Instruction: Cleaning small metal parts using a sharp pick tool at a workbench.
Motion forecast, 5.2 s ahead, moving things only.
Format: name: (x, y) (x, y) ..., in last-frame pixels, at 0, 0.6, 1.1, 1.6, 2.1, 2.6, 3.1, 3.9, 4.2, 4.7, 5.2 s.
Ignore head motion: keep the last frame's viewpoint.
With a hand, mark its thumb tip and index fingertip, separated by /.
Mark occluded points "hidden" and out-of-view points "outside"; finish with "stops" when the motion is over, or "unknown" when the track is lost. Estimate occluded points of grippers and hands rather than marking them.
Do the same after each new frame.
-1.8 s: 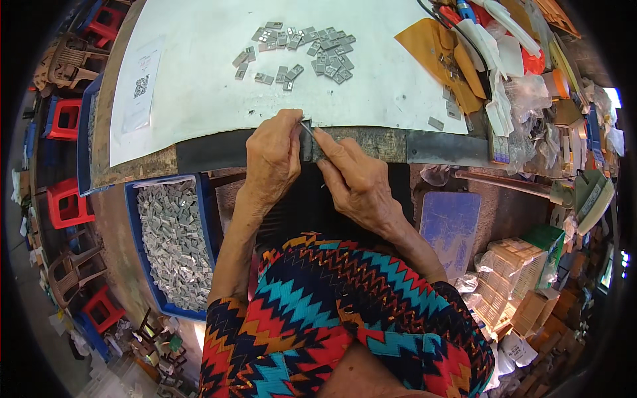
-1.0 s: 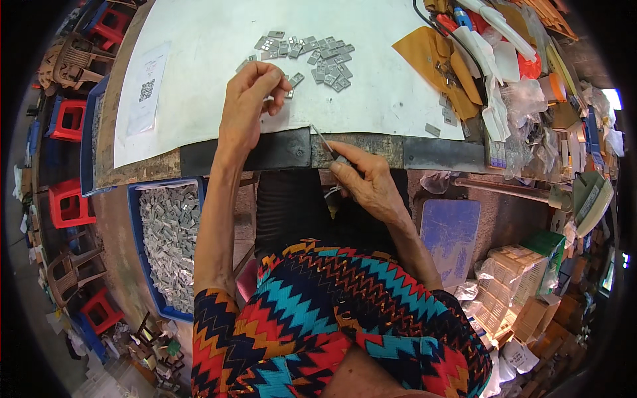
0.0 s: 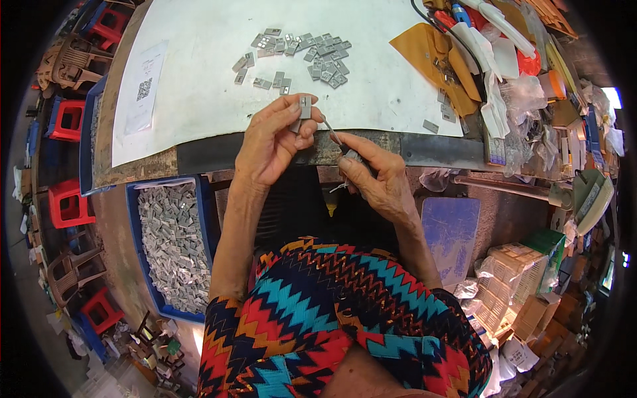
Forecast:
pointed pick tool with wrapped handle: (344, 149) (335, 151) (335, 153) (323, 151) (329, 154) (325, 165) (325, 169) (325, 177) (337, 161) stops
small grey metal plate: (306, 106) (311, 118) (311, 121) hidden hidden hidden hidden hidden hidden hidden hidden
small grey metal plate: (262, 84) (262, 84) (262, 84) (262, 84) (262, 84) (262, 84) (262, 84) (256, 83) (282, 104) (304, 127) (310, 129)
left hand: (295, 103)/(311, 99) (308, 124)/(315, 117) (307, 129)/(311, 121) (298, 135)/(304, 121) (297, 135)/(303, 122) (158, 233)/(158, 218) (216, 125)/(221, 112) (257, 84)/(253, 73) (282, 109)/(287, 99) (304, 128)/(303, 122) (309, 131)/(307, 124)
right hand: (341, 161)/(334, 135) (332, 164)/(331, 138) (331, 167)/(332, 138) (326, 170)/(329, 139) (326, 166)/(325, 144) (327, 179)/(321, 155) (325, 184)/(321, 159) (325, 191)/(319, 165) (333, 176)/(329, 150) (332, 171)/(327, 137) (336, 174)/(328, 138)

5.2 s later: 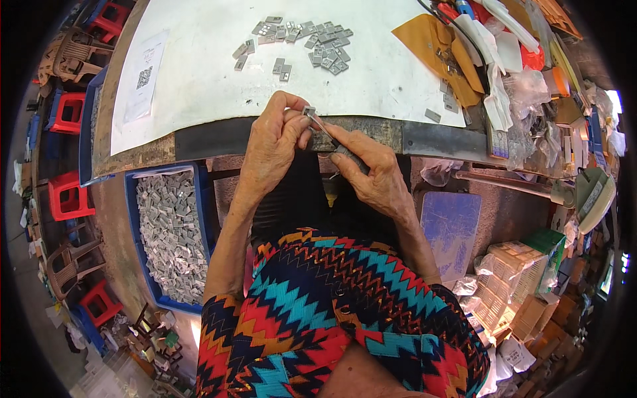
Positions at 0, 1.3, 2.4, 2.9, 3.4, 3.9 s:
pointed pick tool with wrapped handle: (335, 143) (330, 145) (332, 149) (328, 155) (324, 161) (339, 156)
left hand: (308, 116)/(306, 109) (305, 120)/(303, 111) (253, 65)/(265, 64) (266, 58)/(280, 54) (268, 73)/(267, 65) (280, 80)/(280, 68)
right hand: (335, 160)/(328, 122) (330, 158)/(322, 127) (333, 159)/(319, 133) unknown

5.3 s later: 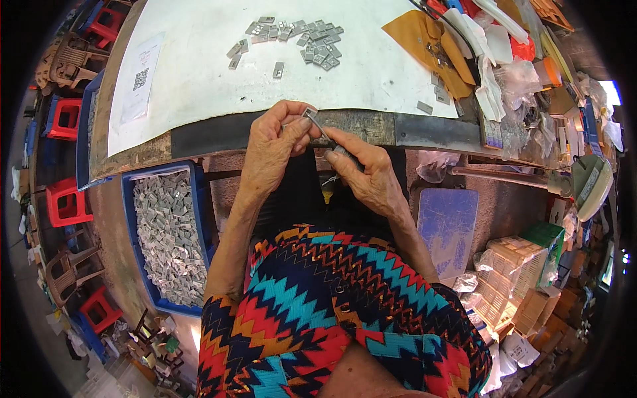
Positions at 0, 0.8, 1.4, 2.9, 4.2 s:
pointed pick tool with wrapped handle: (333, 144) (326, 149) (320, 144) (313, 172) (328, 151)
small grey metal plate: (279, 71) (279, 71) (279, 71) (274, 73) (305, 121)
left hand: (308, 118)/(314, 111) (302, 127)/(304, 117) (297, 120)/(299, 111) (268, 76)/(262, 69) (302, 129)/(306, 121)
right hand: (329, 160)/(329, 132) (324, 164)/(326, 138) (320, 153)/(308, 140) (312, 180)/(300, 167) (327, 164)/(319, 141)

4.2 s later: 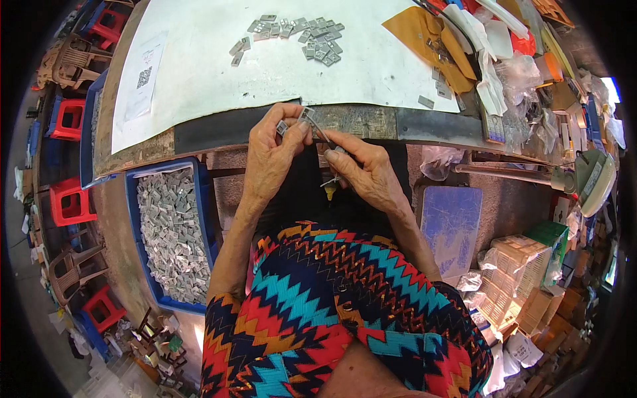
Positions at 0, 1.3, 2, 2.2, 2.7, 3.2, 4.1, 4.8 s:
pointed pick tool with wrapped handle: (330, 144) (326, 146) (325, 147) (325, 147) (323, 152) (299, 168) (314, 184) (325, 172)
left hand: (304, 123)/(308, 115) (299, 125)/(302, 121) (300, 126)/(303, 125) (300, 127)/(300, 123) (300, 134)/(300, 126) (263, 152)/(261, 146) (195, 101)/(194, 86) (277, 34)/(283, 29)
right hand: (329, 158)/(321, 135) (324, 157)/(315, 136) (324, 157)/(316, 134) (324, 157)/(316, 135) (324, 161)/(314, 144) (300, 167)/(285, 169) (310, 197)/(300, 185) (323, 186)/(309, 172)

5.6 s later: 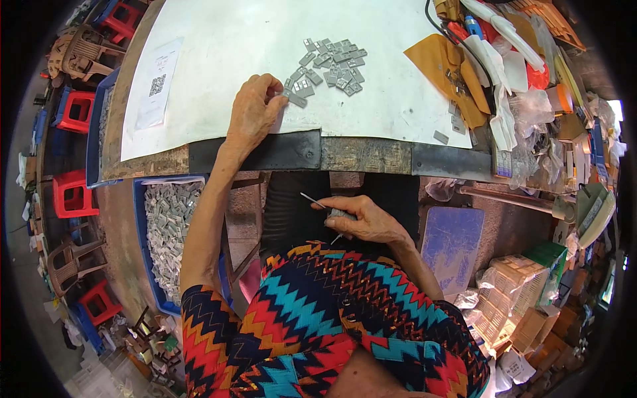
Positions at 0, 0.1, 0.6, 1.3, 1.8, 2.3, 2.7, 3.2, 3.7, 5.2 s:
pointed pick tool with wrapped handle: (329, 210) (329, 211) (364, 185) (358, 153) (339, 153) (336, 164) (336, 169) (323, 168) (322, 167) (334, 174)
small grey metal plate: hidden (288, 98) (313, 111) (327, 160) (306, 135) (313, 136) (311, 139) (298, 135) (285, 132) hidden
small grey metal plate: hidden hidden (273, 106) (273, 106) (273, 106) (273, 106) (273, 106) (273, 106) (273, 106) (278, 89)
small grey metal plate: (298, 100) (308, 109) stops
left hand: (283, 99)/(279, 92) (286, 101)/(282, 93) (316, 119)/(310, 112) (337, 167)/(341, 155) (304, 137)/(310, 126) (310, 140)/(313, 133) (305, 147)/(304, 137) (300, 151)/(302, 140) (283, 136)/(286, 124) (273, 97)/(271, 90)
right hand: (327, 223)/(315, 208) (327, 224)/(315, 211) (359, 195)/(345, 173) (342, 171)/(339, 165) (335, 166)/(326, 141) (336, 178)/(328, 147) (333, 181)/(327, 152) (327, 186)/(320, 154) (317, 178)/(313, 153) (332, 187)/(323, 163)

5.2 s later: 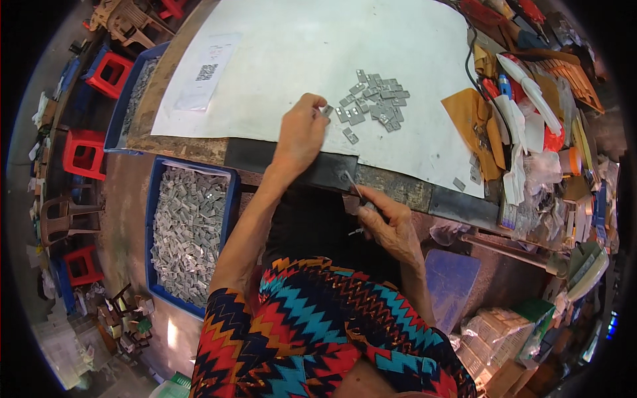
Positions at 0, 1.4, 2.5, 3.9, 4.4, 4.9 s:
pointed pick tool with wrapped handle: (363, 200) (350, 177) (369, 200) (375, 191) (373, 196) (372, 201)
small grey metal plate: (350, 135) (350, 135) (350, 135) (355, 155) (352, 163) (354, 170)
left hand: (321, 117)/(320, 109) (334, 162)/(337, 153) (337, 119)/(342, 122) (355, 159)/(356, 154) (344, 156)/(359, 154) (348, 163)/(365, 163)
right hand: (360, 211)/(355, 188) (352, 200)/(356, 170) (366, 208)/(360, 189) (370, 202)/(368, 180) (368, 207)/(368, 185) (366, 213)/(365, 193)

